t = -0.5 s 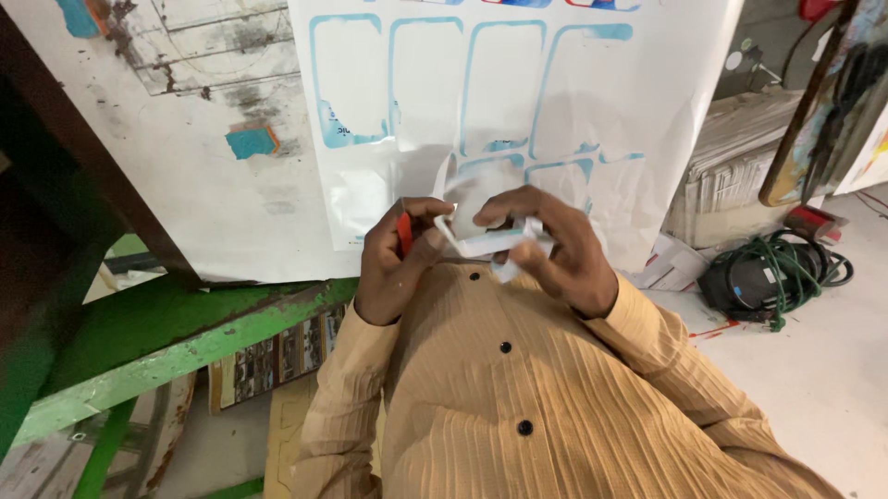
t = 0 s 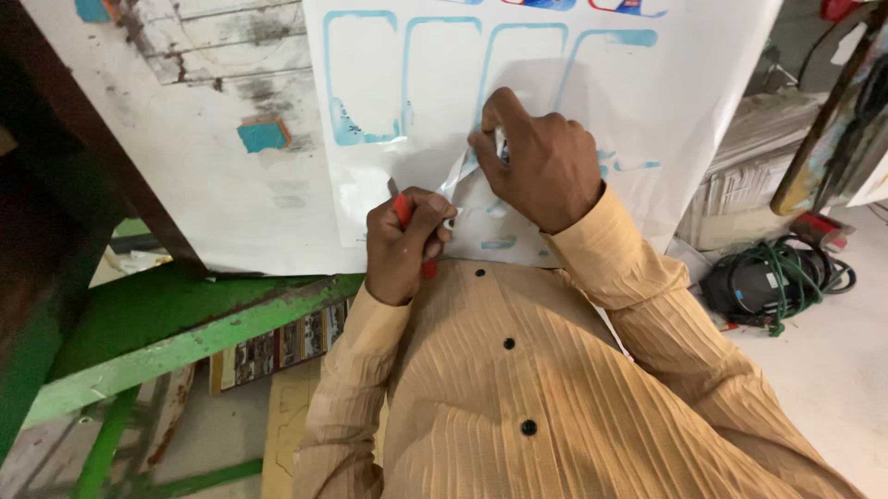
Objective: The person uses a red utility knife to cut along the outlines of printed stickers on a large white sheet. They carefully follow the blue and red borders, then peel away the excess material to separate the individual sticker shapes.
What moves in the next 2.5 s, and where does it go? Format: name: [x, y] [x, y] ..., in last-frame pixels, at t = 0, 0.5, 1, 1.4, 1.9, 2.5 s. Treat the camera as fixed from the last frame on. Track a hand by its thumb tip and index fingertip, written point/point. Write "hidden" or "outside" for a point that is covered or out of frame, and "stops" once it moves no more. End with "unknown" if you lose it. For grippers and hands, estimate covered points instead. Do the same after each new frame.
red utility knife: [412, 231] [401, 284] [431, 292] [464, 214] [463, 211] [443, 166]
crumpled white sticker offcut strips: [488, 150] [508, 238] [532, 287] [605, 192] [575, 168] [560, 163]
left hand: [435, 204]/[446, 213] [445, 277]/[450, 284] [465, 305]/[479, 256] [460, 232]/[462, 189] [472, 214]/[462, 207] [477, 179]/[481, 172]
right hand: [476, 136]/[495, 126] [485, 244]/[493, 202] [542, 285]/[535, 286] [607, 192]/[593, 159] [565, 140]/[556, 143] [543, 160]/[551, 152]

